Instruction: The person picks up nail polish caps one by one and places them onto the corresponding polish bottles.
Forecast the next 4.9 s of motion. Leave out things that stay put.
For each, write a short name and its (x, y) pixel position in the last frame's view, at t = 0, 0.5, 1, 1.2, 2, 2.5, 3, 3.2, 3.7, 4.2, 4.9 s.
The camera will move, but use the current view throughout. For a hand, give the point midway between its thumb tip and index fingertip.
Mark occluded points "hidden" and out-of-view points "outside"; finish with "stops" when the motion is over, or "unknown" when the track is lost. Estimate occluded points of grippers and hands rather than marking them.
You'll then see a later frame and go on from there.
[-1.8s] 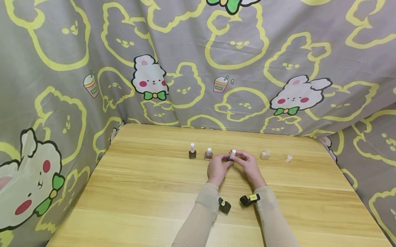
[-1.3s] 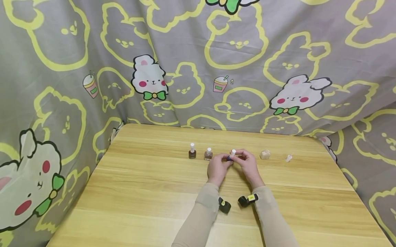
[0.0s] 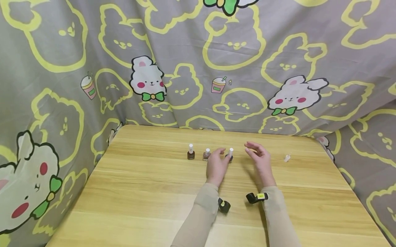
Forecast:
left hand: (229, 152) (232, 160) (248, 167) (252, 167) (262, 160) (265, 155) (266, 153) (266, 154) (267, 155) (266, 155) (264, 159)
right hand: (248, 146) (269, 146) (295, 153) (301, 155) (295, 157) (290, 157) stops

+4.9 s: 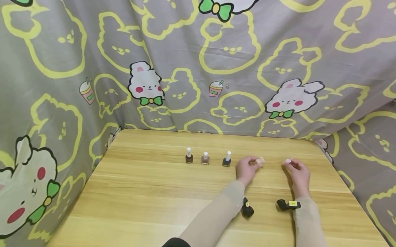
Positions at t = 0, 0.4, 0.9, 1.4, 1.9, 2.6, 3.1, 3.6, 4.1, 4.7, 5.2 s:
pale pink nail polish bottle: (259, 162) (259, 164) (258, 167) (254, 163) (253, 162) (252, 163) (253, 164) (254, 165) (256, 167) (255, 168) (251, 165)
white nail polish cap: (288, 161) (287, 162) (281, 158) (276, 157) (272, 160) (269, 162) (268, 162) (266, 164) (264, 166) (263, 166) (257, 161)
left hand: (262, 163) (262, 165) (260, 168) (257, 165) (256, 164) (255, 164) (255, 165) (257, 167) (259, 168) (259, 169) (254, 166)
right hand: (288, 162) (286, 163) (282, 159) (278, 158) (273, 161) (270, 163) (268, 164) (267, 166) (265, 168) (263, 168) (265, 160)

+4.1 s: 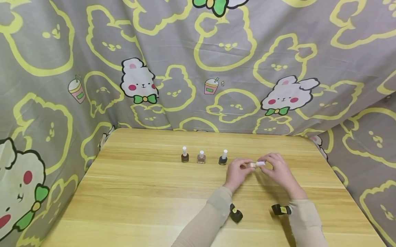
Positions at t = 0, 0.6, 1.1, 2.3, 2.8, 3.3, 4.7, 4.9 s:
pale pink nail polish bottle: (252, 165) (252, 166) (247, 163) (242, 166) stops
white nail polish cap: (260, 164) (259, 164) (253, 159) (247, 161) stops
left hand: (255, 166) (255, 167) (251, 164) (245, 165) stops
right hand: (261, 166) (260, 166) (261, 158) (254, 157) (248, 159) stops

